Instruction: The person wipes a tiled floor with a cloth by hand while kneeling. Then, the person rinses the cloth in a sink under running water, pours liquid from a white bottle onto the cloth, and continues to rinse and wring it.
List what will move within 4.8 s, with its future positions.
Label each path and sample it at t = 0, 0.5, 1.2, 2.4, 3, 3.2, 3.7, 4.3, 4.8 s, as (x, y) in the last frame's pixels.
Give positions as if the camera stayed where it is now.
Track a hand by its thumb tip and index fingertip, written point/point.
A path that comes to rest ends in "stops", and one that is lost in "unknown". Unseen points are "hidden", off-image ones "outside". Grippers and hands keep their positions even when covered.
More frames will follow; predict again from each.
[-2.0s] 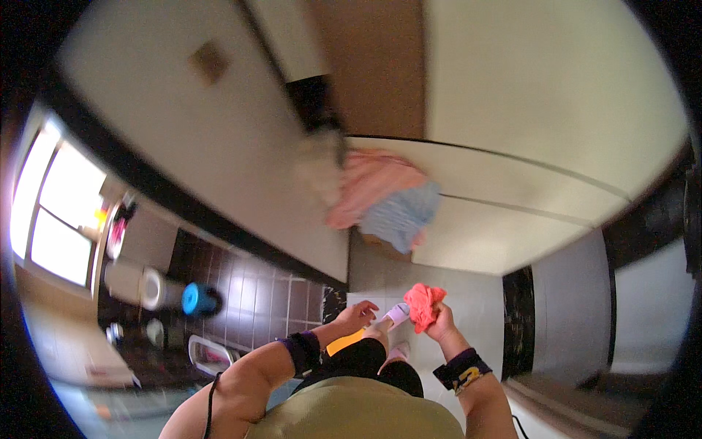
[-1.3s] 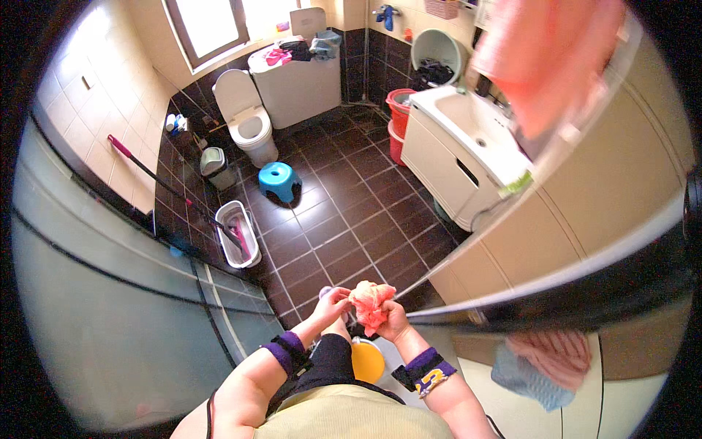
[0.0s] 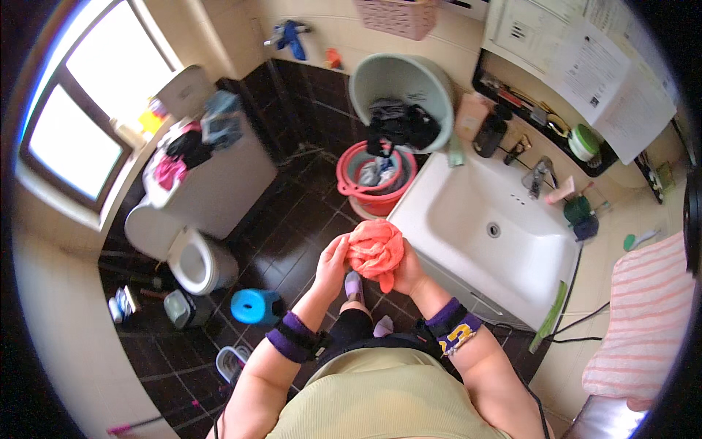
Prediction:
coral pink cloth: (375, 250) (476, 213) (533, 236) (502, 239) (494, 248) (493, 249) (485, 234) (496, 234) (495, 235)
left hand: (343, 238)/(355, 234) (459, 191)/(467, 197) (525, 221)/(526, 230) (499, 228)/(499, 231) (492, 228)/(495, 242) (493, 229)/(499, 244) (481, 222)/(491, 226) (490, 221)/(497, 230) (487, 215)/(497, 227)
right hand: (399, 230)/(373, 223) (496, 210)/(481, 196) (545, 234)/(536, 226) (508, 232)/(504, 231) (498, 246)/(501, 247) (494, 248)/(499, 245) (501, 233)/(499, 233) (498, 222)/(498, 226) (512, 228)/(503, 231)

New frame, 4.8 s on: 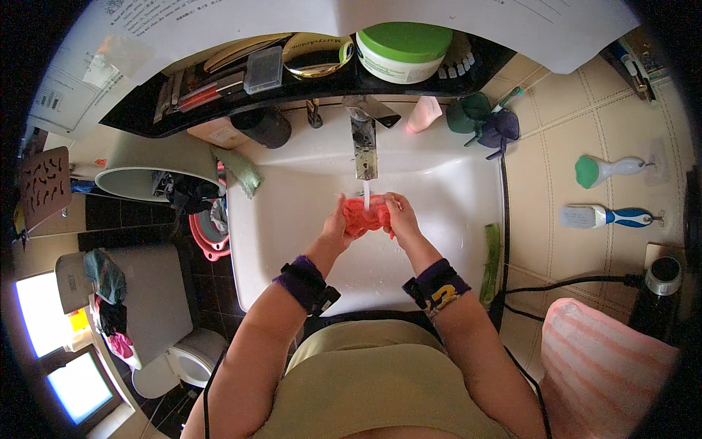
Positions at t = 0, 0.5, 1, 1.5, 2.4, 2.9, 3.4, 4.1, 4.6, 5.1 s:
coral pink cloth: (367, 215) (370, 207) (353, 209) (363, 211) (322, 231) (325, 226) (323, 240) (200, 333) (163, 349) (141, 350)
left hand: (343, 196)/(366, 199) (365, 197)/(377, 199) (339, 189)/(355, 192) (358, 187)/(368, 190) (311, 215)/(328, 217) (317, 211)/(331, 214) (315, 225)/(326, 229) (176, 326)/(189, 320) (166, 360)/(156, 355) (147, 365)/(149, 359)
right hand: (383, 195)/(376, 202) (367, 200)/(374, 201) (363, 199)/(364, 194) (390, 163)/(392, 117) (306, 240)/(316, 238) (319, 227)/(324, 226) (316, 237)/(319, 232) (204, 325)/(202, 305) (152, 323)/(160, 323) (128, 334)/(131, 342)

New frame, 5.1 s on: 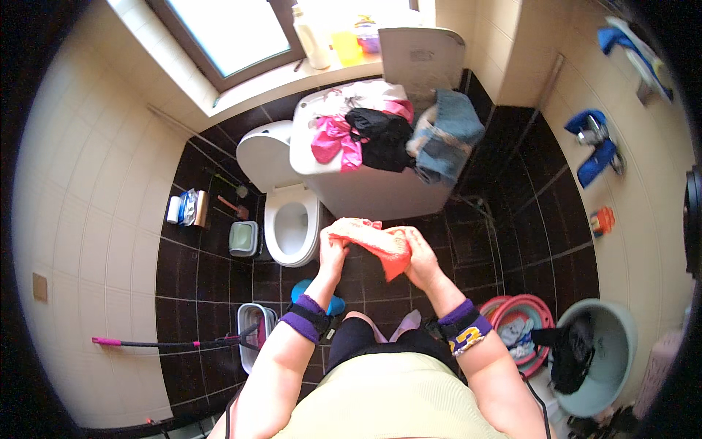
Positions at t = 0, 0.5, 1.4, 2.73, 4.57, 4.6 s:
coral pink cloth: (375, 241) (286, 178) (275, 94) (278, 86) stops
large white detergent bottle: (311, 41) (311, 41) (311, 41) (305, 35) (290, 55) (290, 56)
white bottle cap: (298, 11) (298, 11) (298, 11) (296, 10) (265, 63) (266, 64)
left hand: (336, 228)/(340, 225) (260, 162)/(272, 155) (247, 96)/(252, 94) (268, 84)/(269, 83) (268, 58)/(271, 67) (268, 58)/(271, 69)
right hand: (409, 230)/(393, 230) (290, 170)/(286, 163) (288, 59)/(288, 58) (311, 37)/(315, 36) (288, 50)/(289, 44) (287, 50)/(288, 44)

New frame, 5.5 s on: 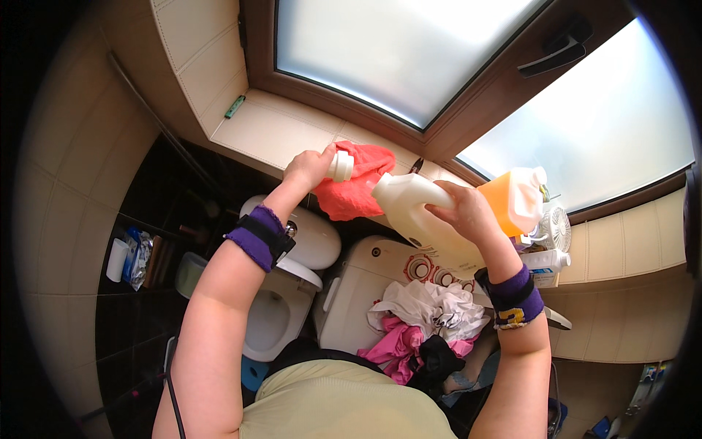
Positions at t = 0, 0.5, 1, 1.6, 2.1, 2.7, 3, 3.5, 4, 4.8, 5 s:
coral pink cloth: (353, 182) (353, 182) (353, 182) (353, 182) (353, 182) (353, 182) (353, 182) (353, 182) (353, 182) (342, 189) (342, 202)
large white detergent bottle: (428, 219) (431, 213) (432, 212) (435, 208) (445, 194) (456, 189) (472, 185) (472, 190) (476, 177) stops
white bottle cap: (341, 166) (340, 172) (341, 175) (340, 167) (398, 108) (460, 109) (503, 122) (526, 151) (530, 140) stops
left hand: (333, 146)/(321, 165) (334, 153)/(322, 171) (335, 156)/(323, 175) (331, 150)/(322, 168) (400, 83)/(372, 97) (470, 118)/(444, 98) (498, 141)/(492, 109) (534, 171)/(534, 139) (387, 121)/(383, 102) (331, 195)/(341, 200) (327, 197)/(340, 198)
right hand: (432, 209)/(433, 187) (432, 199)/(433, 178) (429, 197)/(431, 176) (440, 195)/(441, 171) (467, 193)/(476, 170) (477, 197)/(493, 178) (490, 203)/(505, 192) (471, 211)/(494, 208) (459, 221)/(486, 223) (370, 185)/(369, 171) (369, 199)/(360, 188)

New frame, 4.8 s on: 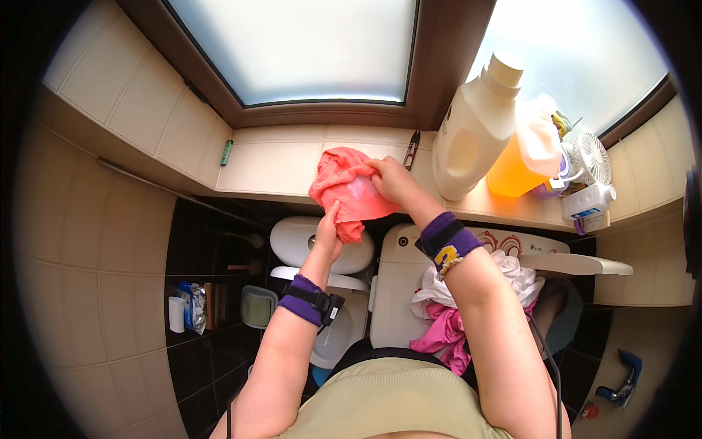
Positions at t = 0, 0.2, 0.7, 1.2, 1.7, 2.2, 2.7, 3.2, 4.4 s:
coral pink cloth: (351, 190) (352, 203) (391, 259) (486, 356) outside outside outside outside outside
left hand: (339, 200)/(353, 201) (333, 204)/(349, 200) (377, 249)/(399, 238) (488, 354)/(503, 344) outside outside outside outside outside
right hand: (375, 177)/(369, 164) (373, 193)/(363, 185) (412, 283)/(414, 261) (487, 383)/(491, 379) outside outside outside outside outside

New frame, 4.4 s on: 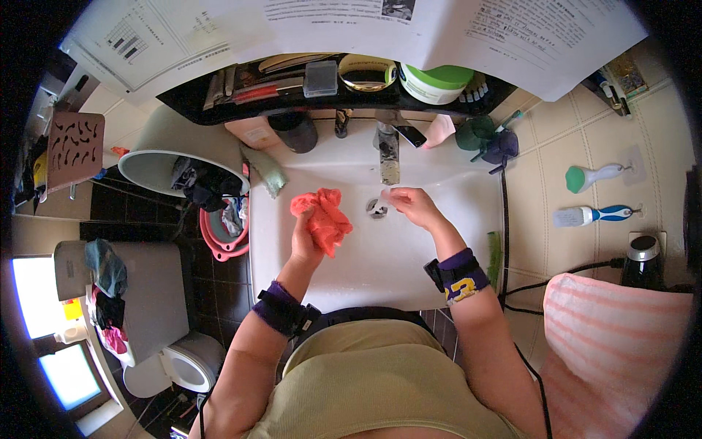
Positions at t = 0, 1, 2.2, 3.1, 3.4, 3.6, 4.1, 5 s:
coral pink cloth: (322, 217) (377, 210) (369, 215) (366, 222) (367, 225) (355, 229) (363, 228) (348, 237)
left hand: (308, 206)/(322, 199) (365, 183)/(388, 190) (364, 209)/(384, 208) (360, 215)/(379, 217) (342, 207)/(366, 208) (342, 209)/(363, 214) (354, 220)/(369, 221) (348, 214)/(359, 223)
right hand: (387, 197)/(384, 200) (408, 176)/(414, 153) (373, 205)/(378, 189) (361, 208)/(371, 188) (391, 211)/(383, 211) (346, 238)/(359, 229) (361, 223)/(367, 223) (336, 240)/(345, 242)

